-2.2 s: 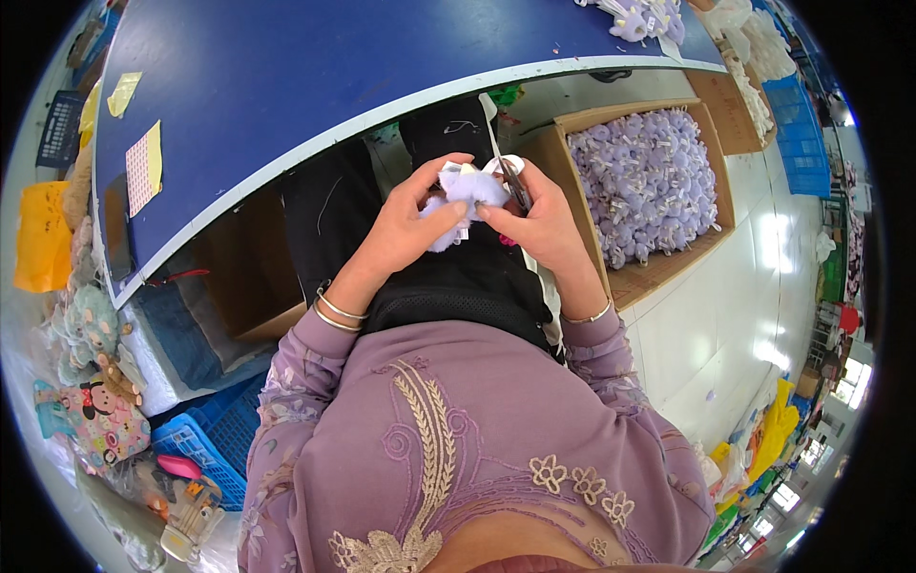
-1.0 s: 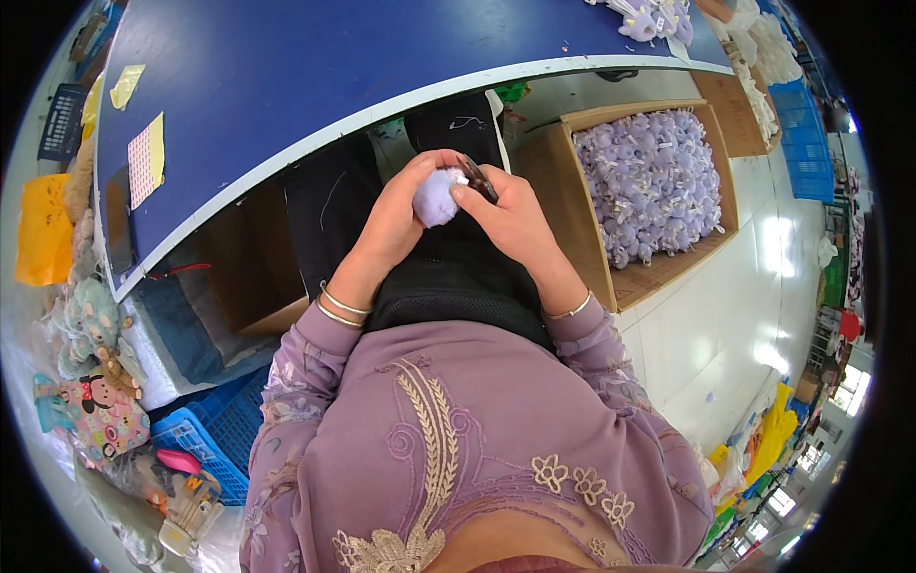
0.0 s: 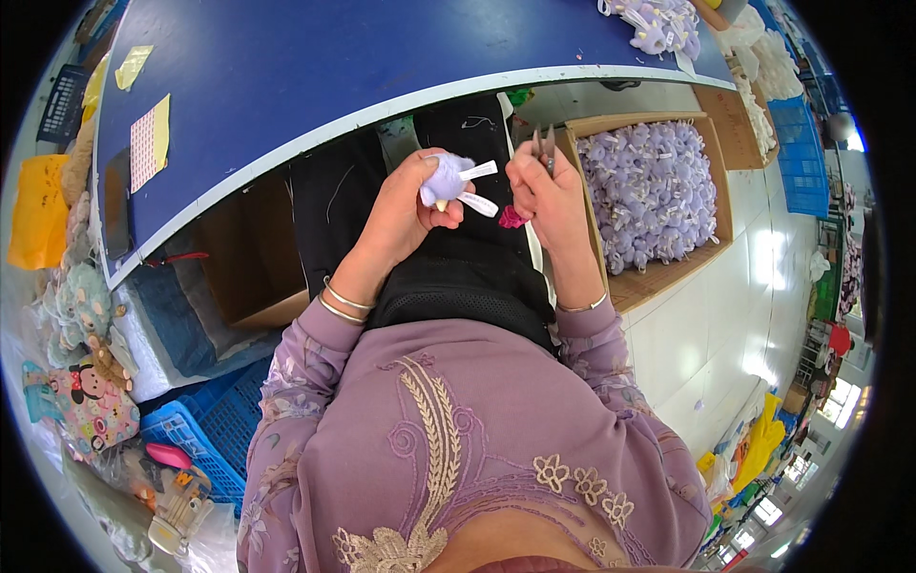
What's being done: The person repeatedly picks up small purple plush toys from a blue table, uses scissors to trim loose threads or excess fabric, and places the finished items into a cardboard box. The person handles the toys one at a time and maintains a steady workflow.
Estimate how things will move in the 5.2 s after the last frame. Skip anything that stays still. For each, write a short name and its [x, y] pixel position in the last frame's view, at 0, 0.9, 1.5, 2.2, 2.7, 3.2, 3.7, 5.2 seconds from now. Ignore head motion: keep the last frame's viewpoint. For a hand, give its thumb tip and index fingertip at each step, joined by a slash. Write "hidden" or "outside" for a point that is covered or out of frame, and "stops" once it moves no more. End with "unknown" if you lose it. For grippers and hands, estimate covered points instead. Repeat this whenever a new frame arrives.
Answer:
small metal thread snips with pink cord: [544, 152] [518, 139] [505, 166] [525, 151] [523, 170] [521, 179] [511, 181] [611, 175]
small purple plush toy: [445, 179] [482, 189] [470, 184] [474, 184] [476, 187] [479, 194] [470, 195] [583, 173]
left hand: [431, 159]/[455, 159] [472, 196]/[481, 162] [468, 188]/[466, 168] [466, 186]/[477, 173] [456, 185]/[463, 181] [456, 189]/[463, 186] [451, 189]/[447, 188] [475, 207]/[482, 199]
right hand: [515, 161]/[513, 159] [504, 154]/[501, 158] [479, 181]/[493, 177] [500, 172]/[504, 175] [499, 193]/[501, 183] [496, 202]/[503, 194] [490, 204]/[492, 200] [580, 179]/[577, 173]

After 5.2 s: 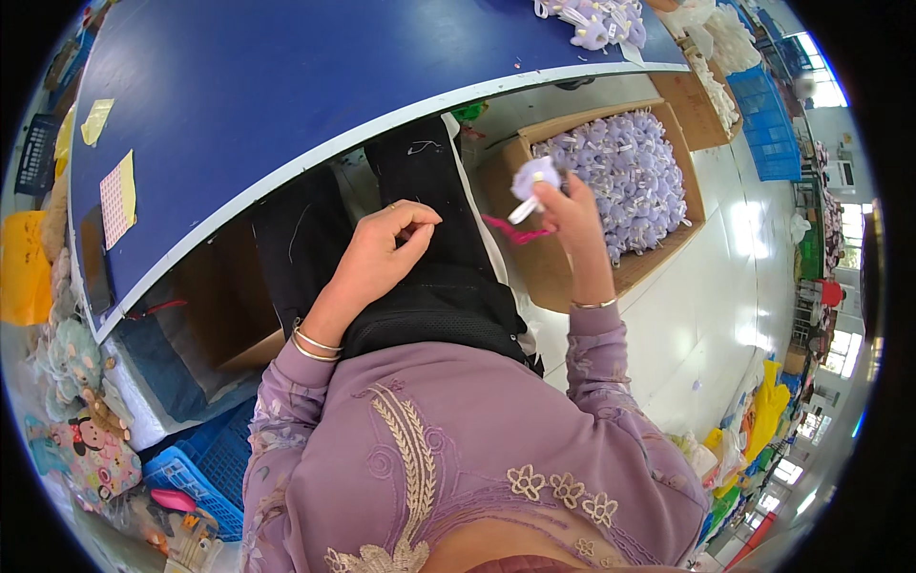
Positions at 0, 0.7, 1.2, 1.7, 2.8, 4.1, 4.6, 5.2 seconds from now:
small metal thread snips with pink cord: [564, 178] [563, 166] hidden hidden [565, 47] [543, 115] [482, 198] [477, 178]
small purple plush toy: [535, 180] [535, 188] [596, 179] [621, 156] hidden hidden hidden hidden
small purple plush toy: hidden hidden hidden hidden hidden [421, 113] [438, 196] [459, 197]
small purple plush toy: hidden hidden hidden hidden hidden [355, 94] [394, 184] [413, 193]
left hand: [428, 231]/[434, 222] [447, 220]/[456, 214] [439, 213]/[448, 211] [428, 179]/[436, 178] [506, 0]/outside [382, 88]/[391, 56] [411, 185]/[414, 158] [425, 201]/[421, 169]
right hand: [532, 187]/[530, 180] [555, 181]/[533, 168] [618, 164]/[589, 157] [650, 155]/[634, 157] [557, 34]/[549, 48] [524, 110]/[507, 123] [451, 219]/[451, 192] [452, 201]/[452, 208]

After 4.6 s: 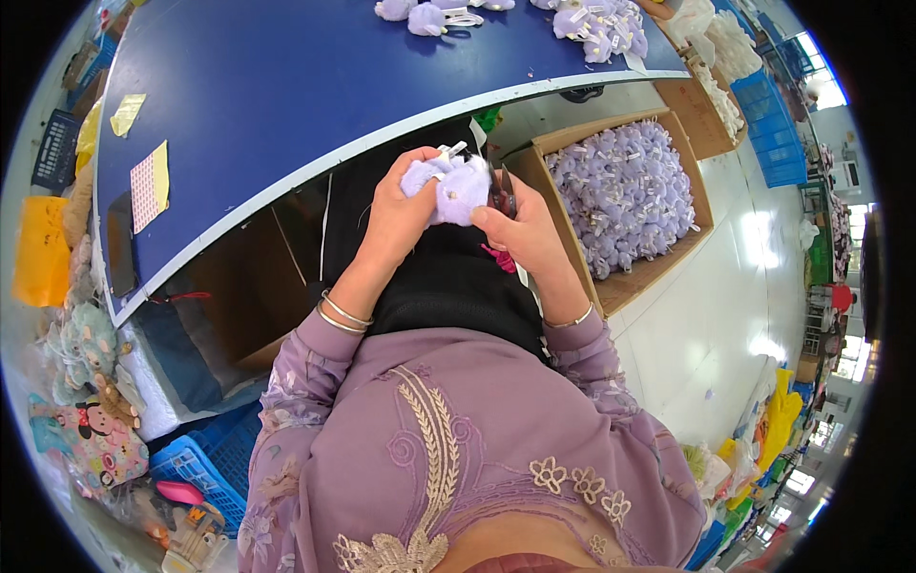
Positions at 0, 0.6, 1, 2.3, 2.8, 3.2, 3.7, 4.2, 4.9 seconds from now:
small metal thread snips with pink cord: [502, 192] [497, 178] [507, 194] hidden [515, 192] [515, 193] [509, 191] [512, 186] [516, 211]
small purple plush toy: [462, 191] [480, 195] [476, 194] [480, 190] [482, 202] [479, 212] [476, 217] [488, 217] [488, 213]
small purple plush toy: [421, 180] [437, 192] [435, 192] [452, 215] [450, 233] [447, 240] [445, 243] [456, 234] [454, 235]
left hand: [437, 181]/[439, 157] [448, 199]/[445, 169] [452, 201]/[446, 177] [479, 227]/[468, 205] [472, 210]/[470, 210] [467, 218]/[466, 215] [466, 225]/[458, 226] [471, 250]/[463, 223] [480, 225]/[471, 226]
right hand: [475, 209]/[473, 188] [474, 198]/[473, 206] [493, 206]/[483, 218] [485, 211]/[493, 205] [490, 202]/[497, 195] [491, 202]/[496, 207] [490, 199]/[494, 202] [503, 189]/[497, 194] [495, 221]/[493, 209]

